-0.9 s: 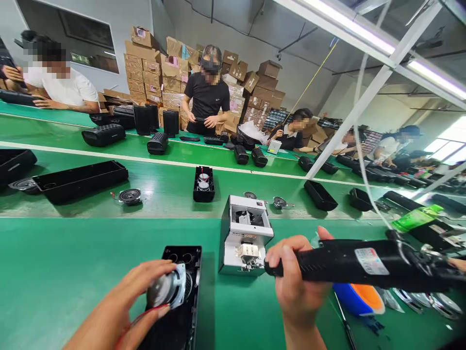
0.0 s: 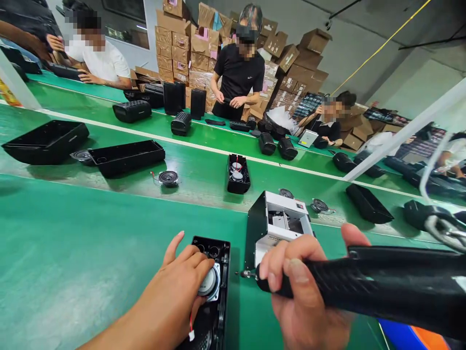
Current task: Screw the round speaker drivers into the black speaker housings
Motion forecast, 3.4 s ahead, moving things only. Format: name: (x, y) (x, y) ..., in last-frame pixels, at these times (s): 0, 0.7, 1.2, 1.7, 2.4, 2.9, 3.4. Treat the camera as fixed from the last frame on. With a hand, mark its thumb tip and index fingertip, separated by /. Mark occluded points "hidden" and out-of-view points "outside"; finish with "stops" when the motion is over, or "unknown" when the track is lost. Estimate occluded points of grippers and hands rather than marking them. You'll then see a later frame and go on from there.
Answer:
black electric screwdriver: (379, 284) (302, 242) (290, 239) (279, 245) (412, 287) (407, 286) outside
black speaker housing: (211, 299) (211, 294) (210, 297) (212, 302) (201, 296) (219, 322) (223, 325)
round speaker driver: (207, 281) (209, 286) (209, 288) (209, 287) (196, 273) (218, 285) (227, 288)
left hand: (195, 293)/(219, 275) (201, 287)/(221, 267) (197, 289)/(220, 266) (205, 288)/(220, 267) (199, 278)/(218, 266) (208, 300)/(230, 285) (207, 303)/(229, 278)
right hand: (297, 251)/(349, 226) (240, 238)/(264, 215) (233, 239)/(254, 218) (225, 245)/(243, 233) (295, 255)/(336, 239) (305, 260)/(347, 247) (284, 332)/outside

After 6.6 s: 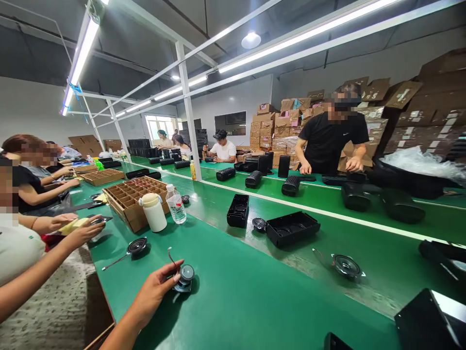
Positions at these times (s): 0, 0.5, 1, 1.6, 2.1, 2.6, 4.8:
black speaker housing: (341, 342) (341, 342) (341, 342) (341, 342) outside outside hidden

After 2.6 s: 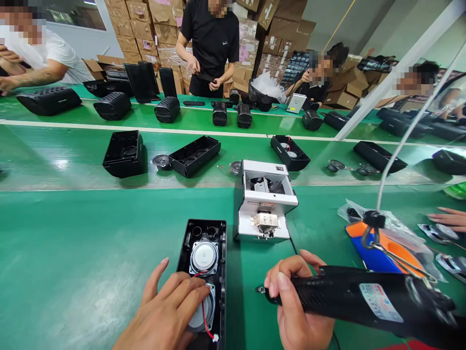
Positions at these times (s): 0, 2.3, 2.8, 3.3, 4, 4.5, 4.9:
black electric screwdriver: (360, 297) (389, 236) (387, 227) (425, 267) (294, 255) (330, 242) (360, 232)
black speaker housing: (205, 284) hidden hidden (202, 284) (195, 289) (192, 280) (192, 280)
right hand: (282, 269)/(300, 260) (288, 215)/(337, 193) (282, 212)/(315, 202) (302, 241)/(359, 205) (225, 257)/(249, 223) unknown

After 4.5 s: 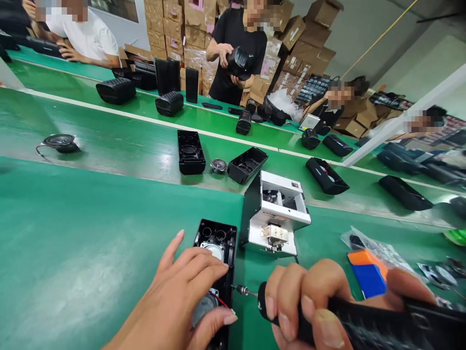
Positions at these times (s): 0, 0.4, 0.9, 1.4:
black electric screwdriver: (362, 266) (391, 261) (428, 254) (394, 257)
left hand: (223, 309)/(231, 282) (222, 286)/(237, 297) (276, 197)/(275, 198) (233, 298)/(240, 266)

